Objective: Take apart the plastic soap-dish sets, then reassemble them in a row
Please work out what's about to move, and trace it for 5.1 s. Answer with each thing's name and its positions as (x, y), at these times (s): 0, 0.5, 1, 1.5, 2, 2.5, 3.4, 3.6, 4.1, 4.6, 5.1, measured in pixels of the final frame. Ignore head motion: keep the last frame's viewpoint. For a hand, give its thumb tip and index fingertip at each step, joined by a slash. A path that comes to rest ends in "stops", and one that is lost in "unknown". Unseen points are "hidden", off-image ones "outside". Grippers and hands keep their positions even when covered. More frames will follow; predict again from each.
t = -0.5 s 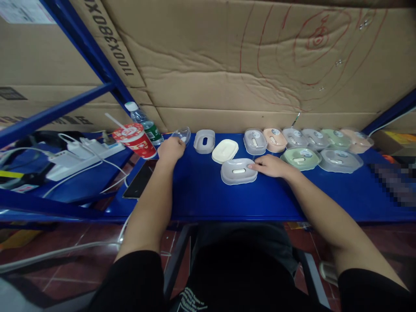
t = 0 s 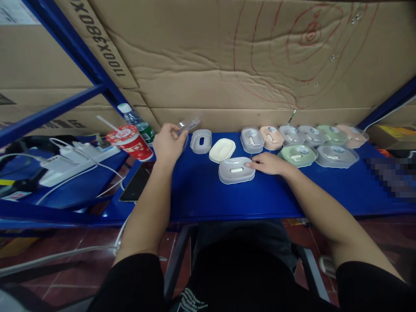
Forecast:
large grey slotted soap-dish body: (237, 171) (237, 171) (237, 172) (237, 171) (239, 171) (239, 169) (254, 161) (256, 162) (253, 159) (267, 156) (267, 156)
large clear soap-dish lid: (187, 127) (235, 150) (235, 166) (235, 166) (237, 164) (238, 164) (253, 158) (255, 158) (253, 157) (267, 152) (267, 152)
small cream soap-dish base: (222, 150) (222, 150) (222, 150) (222, 150) (222, 150) (222, 150) (220, 149) (221, 155) (224, 167) (223, 171) (225, 171)
left hand: (186, 133)/(179, 132) (225, 149)/(218, 159) (225, 158)/(216, 171) (227, 159)/(217, 172) (230, 159)/(219, 173) (228, 160)/(219, 170) (224, 165)/(221, 161) (225, 169)/(220, 168) (231, 179)/(213, 178) (218, 158)/(213, 154) (207, 149)/(201, 143)
right hand: (244, 165)/(259, 169) (252, 149)/(254, 155) (245, 157)/(257, 167) (246, 157)/(256, 168) (248, 157)/(260, 165) (249, 158)/(262, 166) (247, 164)/(249, 161) (250, 161)/(252, 158) (247, 161)/(247, 156) (236, 180)/(233, 177) (236, 171)/(231, 160)

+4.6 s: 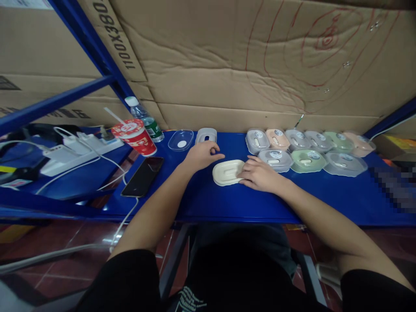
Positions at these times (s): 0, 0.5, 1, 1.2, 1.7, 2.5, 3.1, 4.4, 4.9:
small grey slotted soap-dish body: (207, 137) (214, 137) (235, 154) (231, 167) (233, 169) (231, 170) (231, 170) (235, 163) (239, 148)
small clear soap-dish lid: (181, 140) (181, 140) (181, 140) (181, 140) (181, 140) (213, 132) (234, 156) (235, 158) (239, 145)
left hand: (223, 158)/(218, 154) (212, 148)/(206, 142) (220, 148)/(221, 147) (221, 158)/(218, 162) (224, 157)/(220, 157) (204, 140)/(198, 139) (225, 145)/(228, 147) (229, 155)/(222, 149) (231, 161)/(224, 152)
right hand: (240, 181)/(236, 178) (242, 173)/(237, 161) (244, 168)/(245, 151) (240, 183)/(245, 167) (244, 181)/(245, 170) (244, 171)/(243, 152) (245, 169)/(246, 150) (245, 167)/(237, 159) (241, 169)/(238, 156)

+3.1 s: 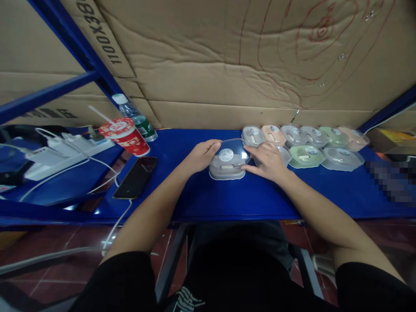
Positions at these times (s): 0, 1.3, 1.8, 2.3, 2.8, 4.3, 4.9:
large grey slotted soap-dish body: (283, 156) (283, 156) (283, 156) (283, 156) (283, 156) (240, 162) (225, 162)
large clear soap-dish lid: (283, 153) (283, 153) (283, 153) (283, 153) (283, 153) (240, 158) (225, 157)
small grey slotted soap-dish body: (227, 169) (230, 161) (234, 146) (232, 143) (232, 139) stops
small clear soap-dish lid: (229, 153) (230, 155) (234, 142) (233, 139) (232, 135) stops
left hand: (220, 142)/(223, 145) (225, 153)/(218, 147) (227, 159)/(220, 149) (229, 166)/(225, 156) (233, 159)/(220, 136) (232, 167)/(231, 150) (202, 152)/(204, 137)
right hand: (241, 166)/(242, 147) (241, 165)/(233, 156) (238, 167)/(234, 154) (237, 169)/(235, 152) (235, 168)/(232, 155) (240, 171)/(244, 151) (243, 175)/(237, 155)

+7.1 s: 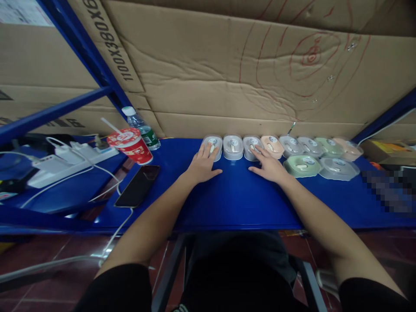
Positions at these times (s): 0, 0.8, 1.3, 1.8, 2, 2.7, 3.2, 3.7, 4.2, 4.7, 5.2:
large grey slotted soap-dish body: (212, 149) (213, 150) (209, 147) (213, 146) (212, 149) (221, 174) (232, 168) stops
large clear soap-dish lid: (213, 144) (213, 146) (209, 143) (213, 142) (212, 144) (221, 169) (232, 163) (234, 163) (235, 162) (232, 155) (207, 146)
left hand: (220, 171)/(216, 147) (215, 162)/(212, 147) (210, 158)/(196, 141) (215, 160)/(209, 142) (215, 155)/(208, 147) (217, 177)/(225, 161) (228, 181)/(229, 151) (227, 183)/(231, 153) (230, 186)/(233, 151) (220, 153)/(222, 151) (208, 146)/(201, 142)
right hand: (250, 168)/(249, 148) (246, 167)/(244, 151) (232, 164)/(230, 146) (236, 164)/(234, 147) (236, 163)/(234, 146) (227, 186)/(220, 159) (234, 182)/(230, 156) (234, 179)/(231, 157) (236, 178)/(233, 157) (237, 167)/(238, 142) (232, 183)/(227, 168)

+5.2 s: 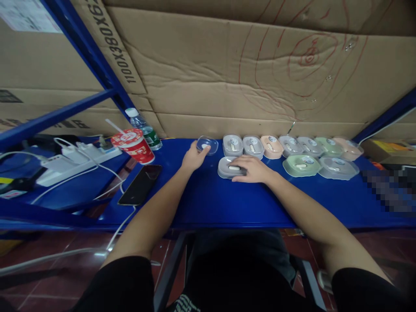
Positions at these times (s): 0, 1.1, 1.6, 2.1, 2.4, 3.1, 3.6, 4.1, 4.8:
large grey slotted soap-dish body: (232, 168) (231, 168) (233, 161) (224, 146) (186, 132) (191, 142) (186, 142) (185, 144) (183, 146)
left hand: (208, 146)/(201, 142) (225, 183)/(227, 152) (225, 177)/(226, 149) (209, 148)/(206, 144) (183, 137)/(173, 135) (191, 143)/(179, 138) (186, 143)/(176, 138) unknown
right hand: (231, 182)/(227, 167) (235, 183)/(228, 159) (234, 173)/(233, 149) (243, 165)/(240, 143) (233, 175)/(231, 163) (233, 174)/(232, 164) (233, 174)/(231, 164) (233, 177)/(231, 165) (232, 185)/(229, 168)

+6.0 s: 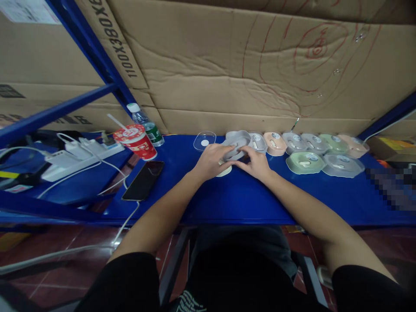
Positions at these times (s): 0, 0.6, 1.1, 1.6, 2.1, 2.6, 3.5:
large cream soap-dish base: (224, 171) (218, 162) (216, 157) (211, 146) (216, 144) stops
large clear soap-dish lid: (205, 140) (191, 141) (193, 141) (193, 141) (193, 141) (193, 141) (186, 141)
left hand: (233, 161)/(234, 147) (214, 153)/(199, 147) (223, 168)/(213, 150) (210, 156)/(208, 147) (213, 149)/(212, 142) (231, 160)/(228, 145) (190, 146)/(188, 145)
right hand: (233, 162)/(238, 149) (239, 155)/(245, 144) (241, 154)/(246, 143) (242, 156)/(245, 143) stops

